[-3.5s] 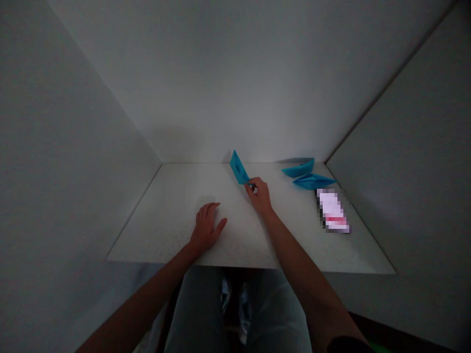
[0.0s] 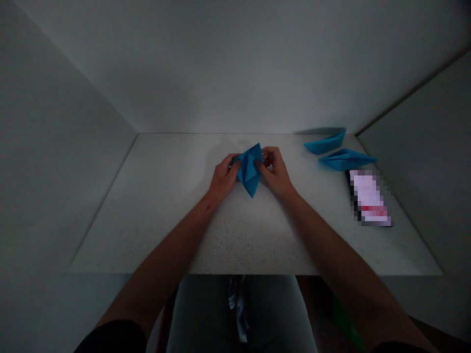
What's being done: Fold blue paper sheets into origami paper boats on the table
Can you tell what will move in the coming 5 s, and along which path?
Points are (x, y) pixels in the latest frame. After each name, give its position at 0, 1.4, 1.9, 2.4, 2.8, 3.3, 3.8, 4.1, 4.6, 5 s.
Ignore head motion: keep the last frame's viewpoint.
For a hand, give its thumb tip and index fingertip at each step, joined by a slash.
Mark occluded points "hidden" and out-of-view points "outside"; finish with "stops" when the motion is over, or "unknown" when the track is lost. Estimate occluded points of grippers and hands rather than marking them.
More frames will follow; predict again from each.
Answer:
blue paper boat / unfolded sheet: (249, 169) hidden hidden (246, 166) (248, 160) (254, 166) (250, 166) (256, 170) (257, 157) (260, 169)

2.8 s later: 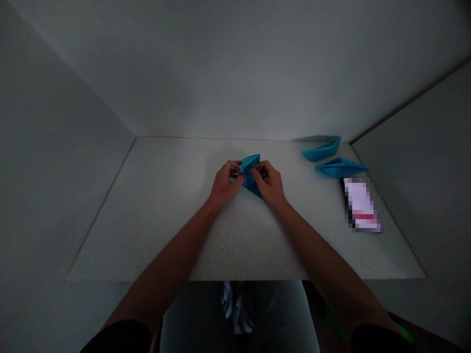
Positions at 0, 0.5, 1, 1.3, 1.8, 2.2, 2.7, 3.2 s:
blue paper boat / unfolded sheet: (251, 174) (254, 179) (250, 178) (256, 181) (256, 169) (260, 180) (258, 178) (247, 179)
left hand: (242, 175)/(238, 173) (247, 175)/(240, 164) (240, 167)/(242, 160) (237, 163)/(238, 165) (226, 156)/(225, 163) (243, 166)/(228, 154) (222, 158)/(223, 158) (212, 165)/(208, 175)
right hand: (249, 170)/(253, 172) (248, 172)/(255, 174) (261, 167)/(263, 177) (282, 154)/(283, 165) (296, 147)/(292, 158) (295, 147)/(295, 153) (301, 146)/(299, 152) (294, 146)/(293, 152)

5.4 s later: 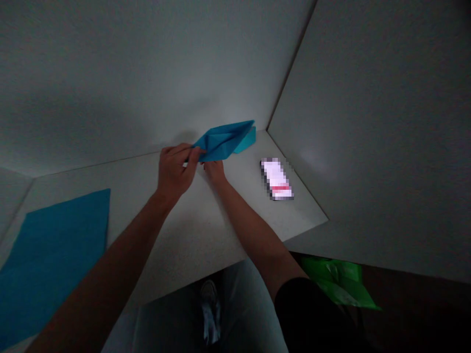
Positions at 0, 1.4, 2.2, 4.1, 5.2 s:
blue paper boat / unfolded sheet: (223, 140) (169, 170) (177, 169) (189, 173) (121, 191)
left hand: (199, 149)/(203, 158) (143, 165)/(150, 170) (164, 172)/(157, 164) (154, 165)/(162, 172) (33, 205)/(46, 208)
right hand: (199, 144)/(199, 160) (180, 164)/(189, 160) (189, 152)/(194, 157) (219, 142)/(221, 152) (198, 142)/(206, 151)

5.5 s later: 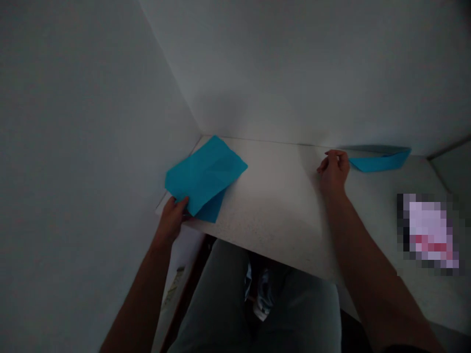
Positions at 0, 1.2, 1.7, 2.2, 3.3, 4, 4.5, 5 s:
blue paper boat / unfolded sheet: (206, 174) (203, 189) stops
blue paper boat / unfolded sheet: (380, 162) (380, 162) (391, 159) (370, 138) (299, 151) (295, 162) (288, 161) (284, 169)
left hand: (190, 196)/(185, 196) (214, 201)/(194, 187) (366, 170)/(376, 164) (341, 157)/(359, 142) (290, 173)/(299, 172) (299, 183)/(305, 182) (282, 162)/(281, 160) (284, 159)/(277, 159)
right hand: (327, 150)/(329, 155) (322, 149)/(322, 155) (296, 158)/(299, 164) unknown

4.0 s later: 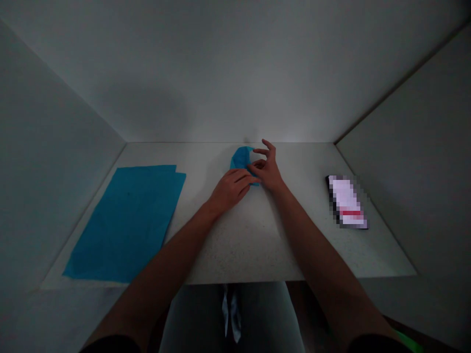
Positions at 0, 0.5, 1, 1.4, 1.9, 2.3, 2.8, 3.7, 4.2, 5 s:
blue paper boat / unfolded sheet: (244, 163) (237, 163) (234, 173) (233, 168) (233, 166) (238, 153) (236, 160) (141, 215) stops
left hand: (251, 185)/(257, 182) (231, 165)/(230, 163) (232, 161)/(226, 162) (218, 155)/(217, 159) (190, 150)/(195, 159) (205, 148)/(202, 152) (203, 148)/(204, 156) (115, 247)/(36, 245) (169, 182)/(153, 166) (170, 181)/(162, 170)
right hand: (245, 165)/(260, 141) (249, 162)/(252, 147) (244, 170)/(244, 160) (248, 162)/(250, 156) (259, 154)/(262, 149) (273, 147)/(275, 143) (279, 147)/(281, 145) (269, 152)/(271, 148) (268, 153)/(274, 145) (290, 237)/(282, 219)

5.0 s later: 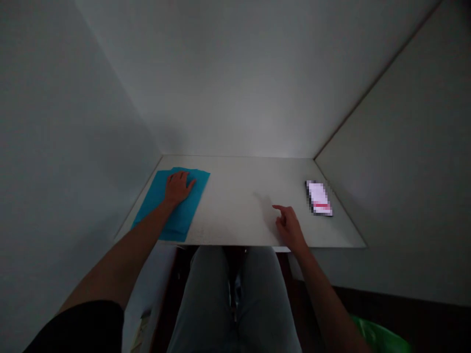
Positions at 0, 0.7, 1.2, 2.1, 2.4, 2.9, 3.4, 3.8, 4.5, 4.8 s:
blue paper boat / unfolded sheet: (174, 201) (174, 196) (193, 203) (229, 215) (230, 216) (234, 215) stops
left hand: (195, 179)/(190, 172) (199, 200)/(196, 186) unknown
right hand: (277, 218)/(271, 205) (282, 214)/(278, 205) (281, 213)/(278, 204) (277, 214)/(275, 204) (276, 213)/(274, 206) (275, 214)/(276, 207) (272, 218)/(273, 208) (263, 229)/(261, 212) (258, 240)/(247, 226) (262, 232)/(252, 223)

